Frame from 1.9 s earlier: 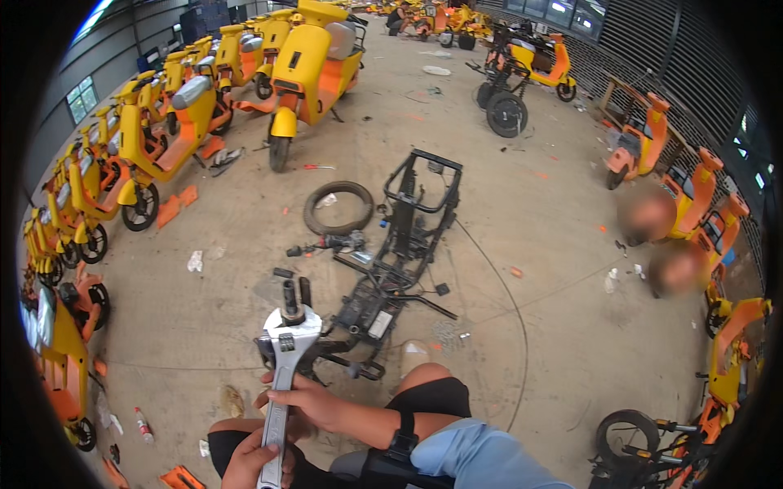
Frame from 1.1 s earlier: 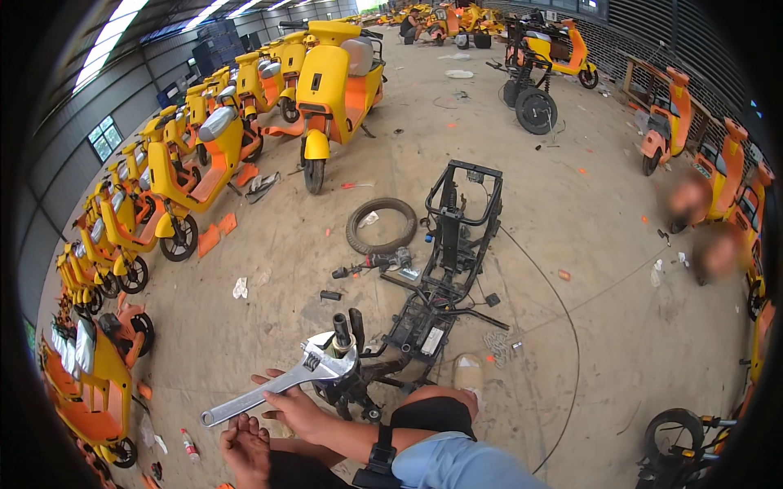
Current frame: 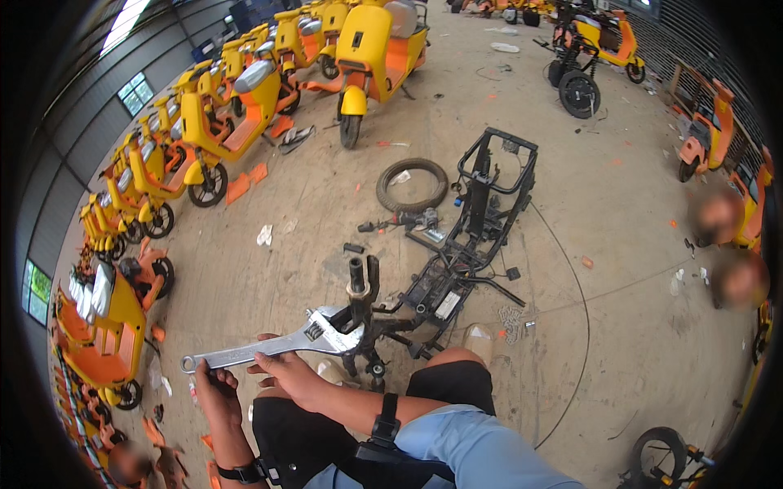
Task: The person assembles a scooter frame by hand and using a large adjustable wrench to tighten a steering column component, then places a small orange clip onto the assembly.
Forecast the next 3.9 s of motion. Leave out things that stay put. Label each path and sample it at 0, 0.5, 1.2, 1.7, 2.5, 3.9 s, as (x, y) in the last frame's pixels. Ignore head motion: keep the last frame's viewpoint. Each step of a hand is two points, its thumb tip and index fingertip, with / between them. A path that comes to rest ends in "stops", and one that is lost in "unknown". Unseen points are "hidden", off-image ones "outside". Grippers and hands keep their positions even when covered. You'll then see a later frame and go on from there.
large silver adjustable wrench: (276, 347) (328, 382) (378, 380) (382, 375) (381, 368) (357, 385)
left hand: (200, 360)/(210, 368) (293, 450)/(298, 432) (389, 427)/(399, 425) (397, 414)/(406, 415) (400, 410)/(406, 409) (360, 425)/(371, 425)
right hand: (260, 354)/(259, 340) (327, 392)/(314, 379) (378, 391)/(363, 391) (381, 378)/(366, 380) (363, 358)/(364, 374) (342, 365)/(337, 385)

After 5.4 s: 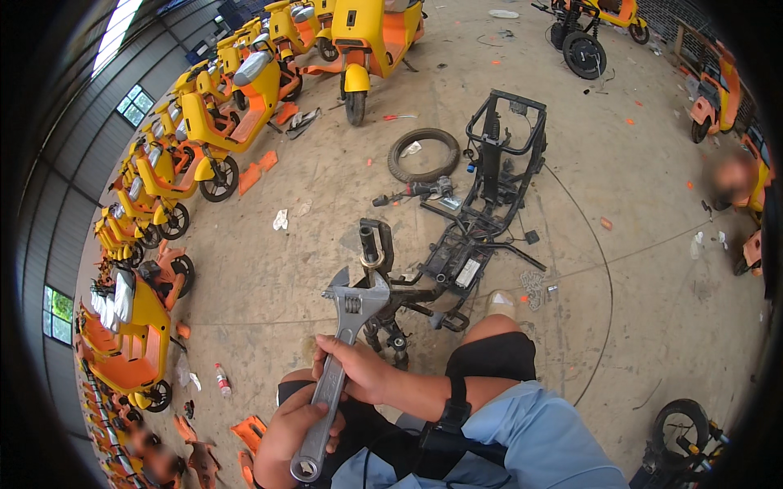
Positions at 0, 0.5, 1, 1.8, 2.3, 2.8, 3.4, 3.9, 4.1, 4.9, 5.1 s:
large silver adjustable wrench: (338, 361) (357, 373) (421, 349) (403, 328) (447, 313) (452, 309) (389, 308) (421, 323) (422, 327) (428, 318) (424, 326)
left hand: (323, 406)/(340, 399) (356, 434)/(363, 421) (449, 400)/(444, 391) (426, 398)/(412, 390) (295, 356)/(297, 341) (441, 358)/(436, 337) (383, 335)/(379, 336) (415, 344)/(404, 352) (415, 350)/(404, 359) (423, 335)/(415, 342) (420, 342)/(413, 350)
right hand: (324, 334)/(317, 358) (345, 345)/(331, 366) (399, 323)/(395, 327) (377, 330)/(388, 344) (430, 303)/(437, 315) (418, 322)/(409, 315) (435, 330)/(435, 316) (599, 313)/(605, 315) (575, 319)/(580, 320) (613, 228)/(612, 228) (548, 293)/(545, 292)

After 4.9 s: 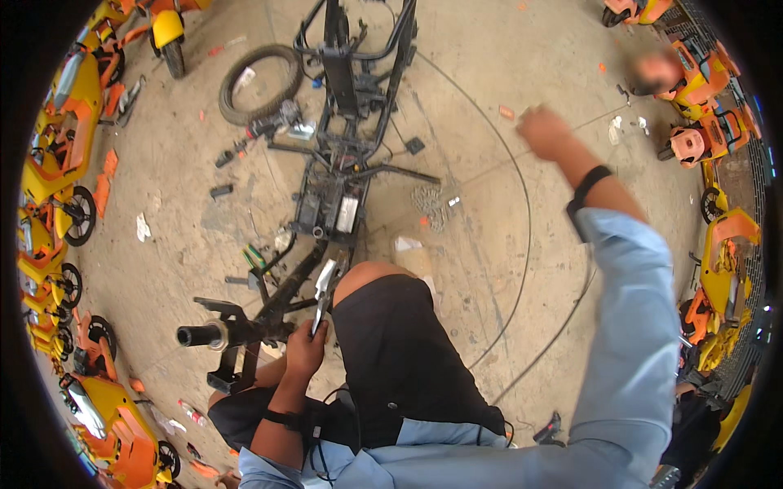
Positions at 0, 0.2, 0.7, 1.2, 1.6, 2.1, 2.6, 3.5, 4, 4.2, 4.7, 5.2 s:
large silver adjustable wrench: (322, 300) (322, 307) (315, 319) (313, 316) (315, 313) (330, 303) (304, 369) (298, 366) (304, 369) (304, 369) (302, 372) (297, 362)
small orange plastic clip: (425, 221) (425, 221) (428, 211) (426, 215) (424, 218) (442, 209) (313, 397) (261, 387) (264, 388) (263, 390) (261, 392) (292, 342)
left hand: (325, 324)/(320, 331) (326, 330)/(322, 339) (322, 334)/(321, 347) (323, 333)/(321, 345) (324, 331)/(323, 341) (338, 334)/(333, 340) (316, 402)/(308, 396) (307, 393)/(291, 387) (310, 394)/(296, 389) stops
right hand: (531, 136)/(528, 135) (452, 212)/(449, 210) (429, 222)/(427, 219) (426, 221)/(426, 218) (422, 218)/(425, 216) (450, 211)/(448, 200) (339, 382)/(328, 352) (275, 382)/(279, 373) (280, 383)/(284, 373) (280, 383)/(284, 375) (278, 382)/(284, 377) (323, 330)/(323, 326)

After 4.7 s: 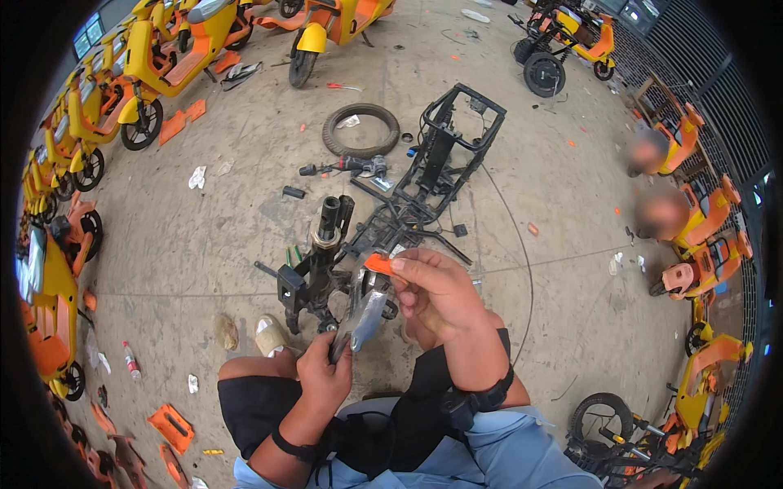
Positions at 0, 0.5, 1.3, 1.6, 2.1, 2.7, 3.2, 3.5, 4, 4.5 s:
large silver adjustable wrench: (354, 320) (350, 313) (355, 312) (356, 313) (358, 313) (358, 311) (355, 310) (352, 304) (346, 331) (306, 356)
small orange plastic clip: (379, 264) (441, 224) (390, 246) (391, 246) (392, 247) (395, 248) (392, 251) (438, 231) (409, 252) (254, 271)
left hand: (348, 345)/(338, 337) (346, 344)/(337, 337) (348, 345)/(340, 338) (347, 345)/(340, 338) (348, 342)/(340, 338) (348, 341)/(339, 338) (346, 339)/(339, 338) (346, 337)/(338, 338) (346, 359)/(339, 350) (301, 376)/(289, 357)
right hand: (400, 260)/(397, 266) (458, 228)/(450, 235) (411, 247)/(409, 247) (410, 247)/(408, 248) (407, 253)/(410, 248) (402, 254)/(408, 247) (402, 260)/(409, 253) (437, 241)/(440, 234) (380, 263)/(378, 254) (222, 295)/(224, 284)

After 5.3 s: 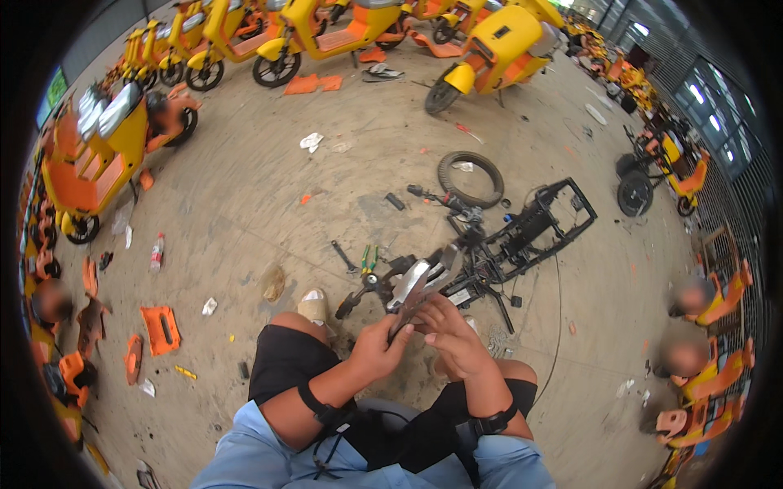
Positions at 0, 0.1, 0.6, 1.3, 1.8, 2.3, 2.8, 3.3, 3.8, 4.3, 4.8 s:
large silver adjustable wrench: (410, 303) (424, 310) (456, 346) (493, 343) (491, 347) (468, 357) (455, 351) (439, 343) (427, 336) (412, 329) (405, 327)
black steering column and fork: (391, 281) (391, 281) (391, 281) (391, 281) (391, 281) (391, 281) (391, 281) (413, 270) (415, 269) (413, 268) (404, 268)
left hand: (411, 329)/(403, 327) (419, 339)/(409, 340) (457, 361)/(453, 361) (452, 374)/(458, 355) (434, 358)/(437, 359) (466, 405)/(467, 390) (455, 408)/(456, 389) (428, 399)/(436, 387) (412, 379)/(420, 376) (344, 324)/(344, 320) (391, 283)/(390, 261)
right hand: (428, 338)/(427, 295) (434, 343)/(431, 298) (460, 345)/(434, 334) (509, 302)/(494, 313) (494, 303)/(475, 310) (457, 317)/(430, 326) (447, 307)/(419, 313) (434, 301)/(409, 300) (425, 292)/(404, 288) (420, 284)/(406, 282) (417, 289)/(408, 284)

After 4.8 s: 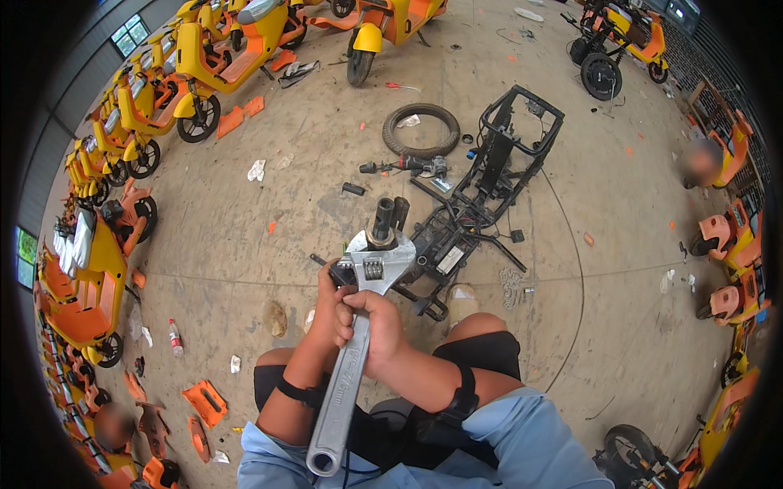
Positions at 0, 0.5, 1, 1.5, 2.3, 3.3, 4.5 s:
large silver adjustable wrench: (354, 342) (308, 325) (332, 347) (394, 355) (436, 340) (429, 336) (363, 346)
left hand: (347, 289)/(339, 266) (337, 309)/(327, 288) (342, 308)/(329, 287) (359, 294)/(338, 267) (357, 292)/(338, 267) (357, 294)/(337, 267) (347, 297)/(331, 278)
right hand: (350, 298)/(340, 297) (317, 289)/(306, 282) (330, 306)/(318, 300) (375, 324)/(358, 325) (413, 315)/(389, 324) (405, 310)/(386, 317) (358, 309)/(345, 309)

